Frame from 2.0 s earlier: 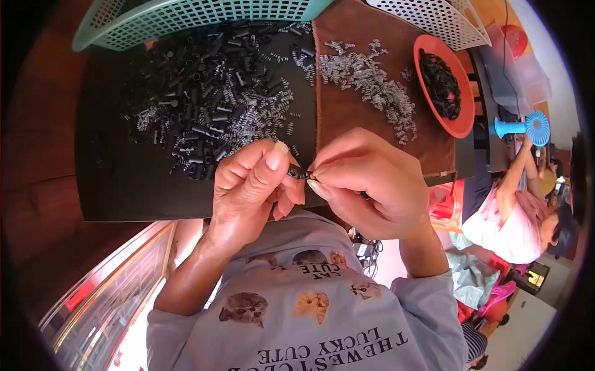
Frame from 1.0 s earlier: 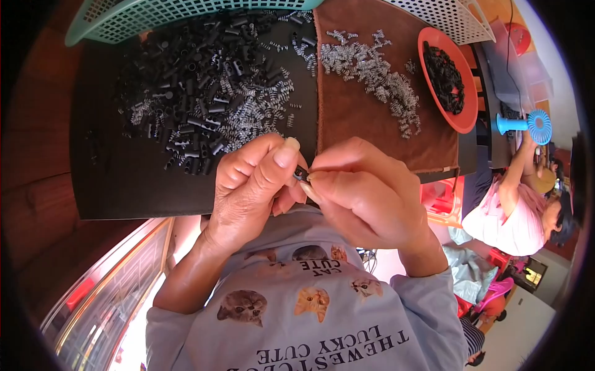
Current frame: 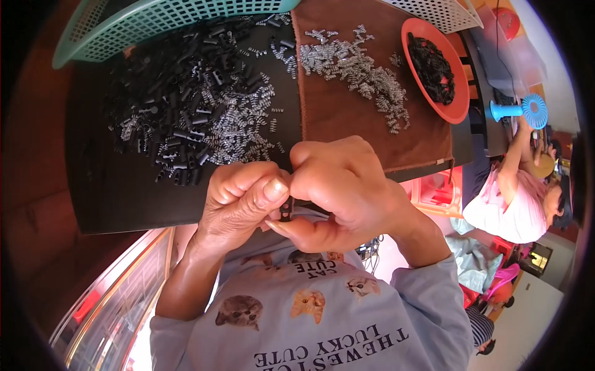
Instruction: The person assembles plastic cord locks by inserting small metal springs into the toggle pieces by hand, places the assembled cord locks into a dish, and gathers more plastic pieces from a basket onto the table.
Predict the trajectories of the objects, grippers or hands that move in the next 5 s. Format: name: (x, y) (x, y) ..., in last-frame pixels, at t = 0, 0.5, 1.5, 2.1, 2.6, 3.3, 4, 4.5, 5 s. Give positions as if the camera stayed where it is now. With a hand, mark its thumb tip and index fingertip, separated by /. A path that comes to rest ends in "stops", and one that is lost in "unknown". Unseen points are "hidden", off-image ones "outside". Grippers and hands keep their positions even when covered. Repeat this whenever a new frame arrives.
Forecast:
black plastic cord lock: (286, 209) (431, 69) hidden hidden hidden hidden hidden hidden hidden
black plastic cord lock barrel: hidden hidden hidden hidden (275, 141) (275, 159) (279, 165) stops
left hand: (276, 180)/(286, 200) (261, 170)/(275, 212) (274, 169)/(283, 207) (276, 164)/(283, 207) (249, 142)/(275, 152) (250, 148)/(277, 161) (258, 154)/(280, 165) stops
right hand: (279, 204)/(316, 197) (426, 79)/(432, 72) (320, 75)/(314, 63) (292, 51)/(283, 39) (287, 144)/(257, 115) (280, 163)/(282, 153) (292, 61)/(284, 55) (268, 47)/(270, 44) (268, 48)/(275, 49)

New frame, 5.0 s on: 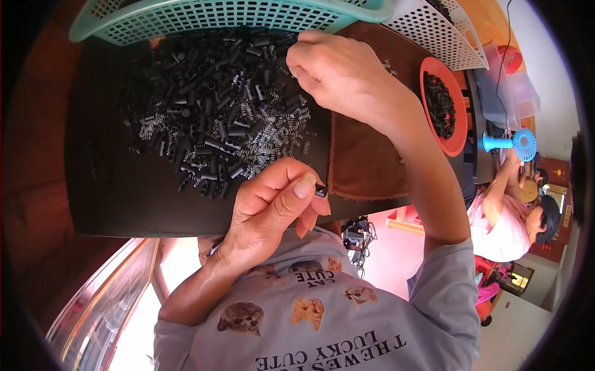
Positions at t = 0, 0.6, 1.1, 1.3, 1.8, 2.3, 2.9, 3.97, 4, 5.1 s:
black plastic cord lock barrel: (320, 190) (317, 187) (303, 176) (302, 178) (302, 182) (311, 191) (314, 192) (306, 194) (305, 193) (322, 185)
small metal spring: hidden (302, 73) (317, 172) hidden hidden hidden hidden hidden hidden hidden
black plastic cord lock plunger: hidden hidden hidden hidden hidden hidden hidden (314, 125) (315, 128) (336, 188)
left hand: (302, 179)/(317, 191) (298, 176)/(314, 184) (276, 159)/(303, 168) (275, 161)/(301, 170) (279, 162)/(305, 177) (291, 174)/(311, 192) (296, 175)/(316, 190) (286, 176)/(308, 191) (285, 175)/(307, 190) (304, 179)/(316, 176)
right hand: (306, 71)/(311, 73) (319, 76)/(319, 72) (322, 183)/(328, 174) (317, 185)/(322, 181) (307, 194)/(315, 187) (304, 87)/(287, 76) (307, 81)/(308, 79) (320, 129)/(326, 120) (322, 132)/(328, 123) (342, 194)/(349, 195)

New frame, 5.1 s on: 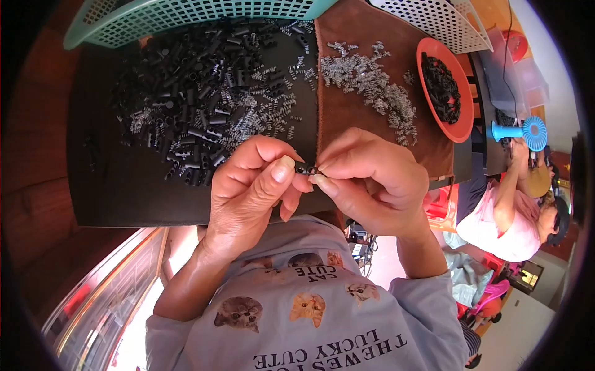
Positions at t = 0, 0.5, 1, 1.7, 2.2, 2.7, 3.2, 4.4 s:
black plastic cord lock barrel: (301, 168) (302, 174) (298, 177) (302, 179) (296, 172) (305, 182) (302, 182) (298, 180)
black plastic cord lock plunger: (314, 171) (311, 178) (309, 182) (310, 185) (306, 186) (314, 186) (310, 185) (308, 185)
left hand: (279, 161)/(296, 159) (282, 159)/(300, 167) (277, 158)/(297, 171) (284, 161)/(301, 174) (277, 157)/(294, 165) (287, 166)/(303, 176) stops
right hand: (324, 177)/(327, 177) (318, 188)/(320, 184) (320, 191)/(323, 189) (322, 190)/(322, 188) (319, 192)/(319, 191) (326, 196)/(324, 184) (318, 193)/(322, 191) (318, 195)/(318, 190)

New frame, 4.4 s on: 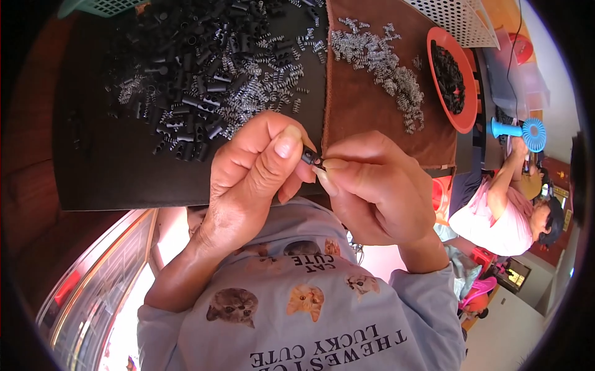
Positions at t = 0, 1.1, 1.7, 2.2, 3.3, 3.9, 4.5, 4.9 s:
black plastic cord lock barrel: (309, 156) (313, 161) (313, 164) (312, 166) (306, 191) (450, 68) hidden hidden
black plastic cord lock plunger: (319, 162) (320, 167) (320, 172) (321, 175) (305, 205) hidden hidden hidden
left hand: (285, 131)/(308, 150) (299, 138)/(311, 151) (292, 143)/(310, 155) (292, 147)/(310, 153) (295, 161)/(290, 190) (302, 146)/(301, 189) (322, 173)/(311, 196) (319, 161)/(312, 190)
right hand: (328, 175)/(332, 168) (333, 174)/(332, 170) (324, 181)/(331, 173) (315, 187)/(328, 170) (297, 188)/(335, 178) (452, 74)/(457, 73) (428, 96)/(428, 87) (406, 79)/(405, 66)

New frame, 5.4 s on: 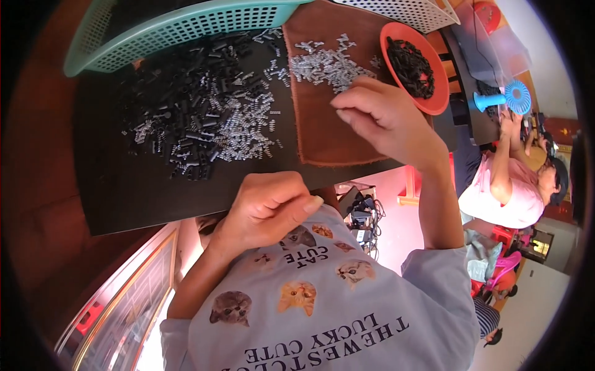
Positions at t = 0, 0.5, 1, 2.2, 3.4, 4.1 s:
left hand: (316, 198)/(297, 207) (326, 204)/(296, 214) (323, 201)/(302, 208) (303, 176)/(303, 183) (239, 116)/(262, 128) (254, 112)/(264, 123)
right hand: (349, 114)/(341, 105) (230, 152)/(235, 143) (238, 130)/(241, 125) (290, 107)/(284, 98) (276, 129)/(274, 117) (272, 125)/(275, 114)

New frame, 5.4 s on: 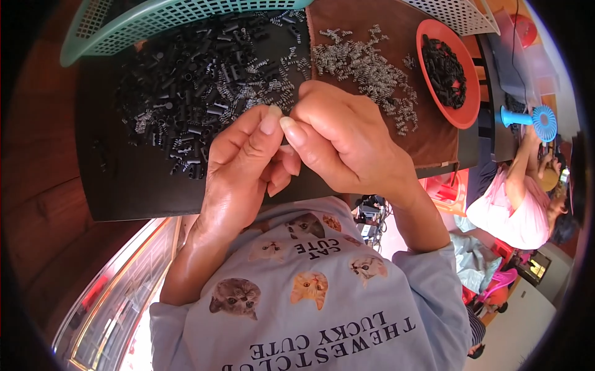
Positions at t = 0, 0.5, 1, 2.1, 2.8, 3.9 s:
black plastic cord lock barrel: hidden hidden hidden (266, 169) (270, 125) (278, 144)
small metal spring: hidden hidden hidden (274, 160) (288, 141) hidden
left hand: (264, 110)/(287, 130) (257, 107)/(271, 137) (256, 111)/(273, 139) (260, 133)/(263, 171) (242, 101)/(270, 127) (257, 124)/(278, 145)
right hand: (284, 133)/(304, 132) (289, 134)/(299, 136) (271, 142)/(290, 136) (291, 169)/(310, 169) (290, 147)/(301, 145) (292, 161)/(313, 155)

